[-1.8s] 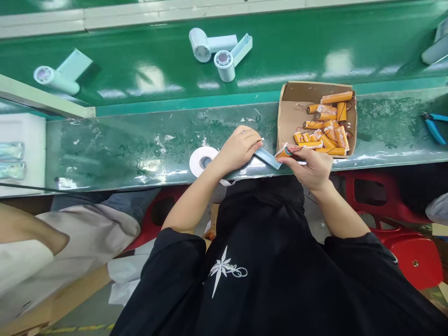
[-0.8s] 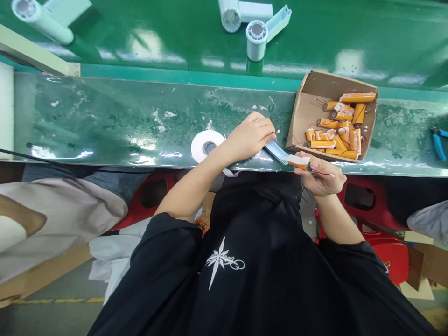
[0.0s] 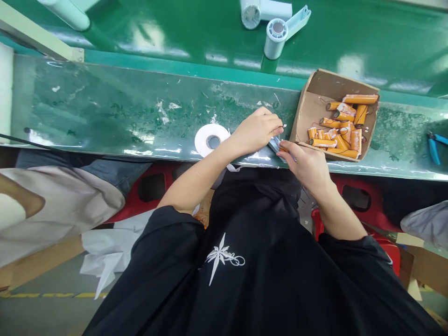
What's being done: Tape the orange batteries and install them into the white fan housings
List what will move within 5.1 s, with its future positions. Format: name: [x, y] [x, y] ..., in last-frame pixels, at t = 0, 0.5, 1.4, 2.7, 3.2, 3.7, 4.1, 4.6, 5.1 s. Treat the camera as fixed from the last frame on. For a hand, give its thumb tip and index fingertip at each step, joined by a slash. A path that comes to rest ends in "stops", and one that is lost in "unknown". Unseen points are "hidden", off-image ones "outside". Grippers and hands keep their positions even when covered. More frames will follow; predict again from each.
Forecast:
white tape roll: [211, 141] [211, 141] [211, 141] [264, 121] [274, 137] [282, 153] [294, 161] [295, 148] [293, 135]
white fan housing: [275, 145] [271, 148] [308, 132] outside stops
orange battery: [285, 147] [291, 146] [308, 141] outside stops
orange battery: hidden hidden hidden [331, 112] [336, 125] [322, 144] [317, 151] [336, 139] [330, 126]
left hand: [283, 129]/[280, 135] [281, 120]/[277, 128] [271, 145]/[272, 129] [253, 142]/[267, 132] [261, 151]/[276, 144] [258, 162]/[281, 165] [265, 166]/[285, 170] [278, 164]/[300, 155] [275, 154]/[296, 146]
right hand: [278, 153]/[277, 145] [270, 148]/[273, 139] [298, 135]/[286, 131] [326, 125]/[324, 120] [377, 107]/[354, 87] [321, 150]/[315, 125] [316, 154]/[308, 136] [336, 138]/[351, 115] [330, 125]/[356, 102]

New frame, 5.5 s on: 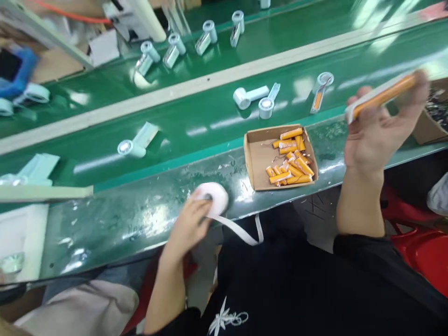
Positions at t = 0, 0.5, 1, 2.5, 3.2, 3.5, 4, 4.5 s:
white tape roll: [211, 200] [187, 197] [187, 197] [187, 197] [187, 197] [187, 197] [190, 199] [177, 197]
white fan housing: [268, 103] [278, 87] [295, 111] [313, 75] [328, 63] stops
orange battery: [384, 96] [375, 67] [326, 76] hidden [337, 85] stops
white fan housing: [248, 96] [248, 96] [248, 96] [248, 96] [271, 87] [259, 83] [225, 151] [230, 162]
white fan housing: [137, 143] [137, 143] [137, 143] [137, 143] [165, 138] [146, 181] [142, 191] [142, 191]
left hand: [212, 223]/[222, 216] [291, 104]/[278, 100] [292, 104]/[289, 102] [295, 96]/[296, 88] [171, 153]/[175, 144] [157, 189]/[158, 183] [201, 207]/[205, 194] [193, 201]/[201, 192]
right hand: [356, 113]/[401, 83] [318, 107]/[329, 83] [309, 110]/[308, 91] [308, 101]/[304, 102] [262, 93]/[262, 81] [255, 95]/[255, 80] [236, 179]/[224, 173] [233, 236]/[242, 231]

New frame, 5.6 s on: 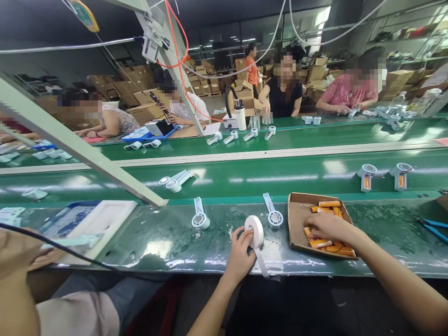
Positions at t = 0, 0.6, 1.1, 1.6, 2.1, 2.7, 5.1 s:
orange battery: [309, 232] [310, 209] [311, 220] [295, 281] [300, 293] [302, 289] hidden
left hand: [252, 246]/[255, 237] [253, 245]/[256, 237] [253, 247]/[254, 238] [289, 294]/[290, 260] [303, 302]/[308, 293] [303, 298]/[306, 292] unknown
right hand: [311, 235]/[306, 234] [308, 212]/[307, 203] [309, 225]/[312, 214] [300, 298]/[294, 274] [310, 290]/[299, 288] [312, 282]/[300, 286] [312, 325]/[304, 319]

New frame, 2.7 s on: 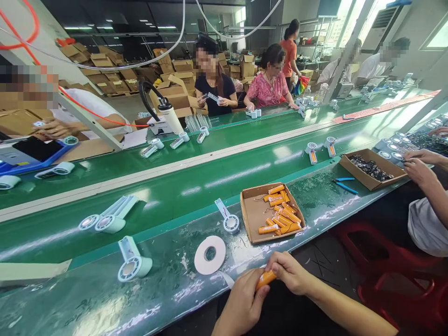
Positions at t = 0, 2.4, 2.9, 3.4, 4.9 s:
orange battery: [266, 278] hidden hidden [279, 301] [269, 295]
right hand: [271, 268]/[266, 275] [278, 308]/[274, 302] [275, 275]/[279, 281] [284, 280]/[281, 273] [270, 286]/[263, 279]

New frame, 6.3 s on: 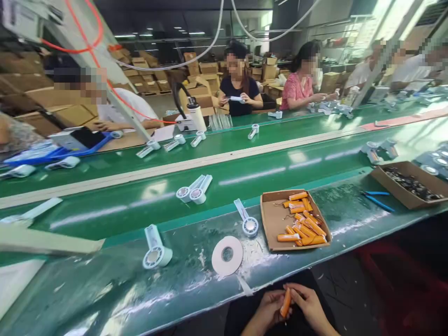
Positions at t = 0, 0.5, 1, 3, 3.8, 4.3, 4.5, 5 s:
white tape roll: [227, 255] [227, 255] [227, 255] [227, 255] [227, 255] [227, 255] [227, 255] [221, 239]
orange battery: [286, 301] [286, 292] [283, 298] [288, 288] [277, 288] [285, 301] [289, 295] [297, 291]
left hand: [281, 297]/[291, 299] [282, 296]/[287, 291] [280, 289]/[285, 298] [280, 284]/[280, 293] [274, 275]/[275, 286] [283, 294]/[280, 304] [260, 308]/[257, 283] [222, 262]/[225, 249]
right hand: [289, 287]/[280, 290] [290, 282]/[282, 282] [287, 286]/[280, 286] [281, 293]/[283, 292] [277, 289]/[275, 287] [279, 306]/[274, 309] [285, 298]/[283, 304] [295, 312]/[286, 301]

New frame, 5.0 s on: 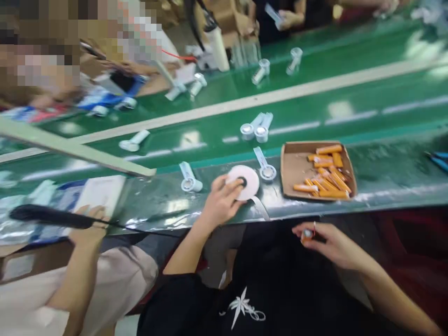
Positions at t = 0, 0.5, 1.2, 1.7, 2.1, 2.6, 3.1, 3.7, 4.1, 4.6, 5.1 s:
white tape roll: [243, 183] [279, 202] [266, 211] [273, 200] [278, 206] [230, 201] [229, 199] [228, 196] [228, 196] [239, 199] [231, 198]
orange battery: [307, 235] [320, 190] [371, 181] [327, 174] [317, 183] [398, 166] [367, 123] [322, 129] [326, 128] [333, 127] [342, 126]
white fan housing: [263, 129] [263, 129] [263, 129] [263, 129] [263, 129] [263, 129] [305, 122] [314, 139] [312, 135] [315, 128] [329, 127]
left hand: [243, 200]/[246, 191] [261, 209]/[280, 211] [276, 233]/[277, 218] [265, 214]/[276, 202] [273, 215]/[283, 207] [227, 215]/[232, 200] [302, 137]/[300, 138] [307, 132]/[307, 133] [322, 126]/[318, 126] [243, 199]/[247, 195] [235, 201]/[240, 194]
right hand: [301, 248]/[294, 239] [308, 198]/[303, 177] [358, 183]/[360, 171] [321, 175]/[323, 160] [308, 188]/[315, 172] [404, 164]/[424, 150] [363, 125]/[365, 116] [318, 136]/[314, 127] [310, 144]/[309, 141] [326, 132]/[319, 130] [275, 192]/[272, 182]

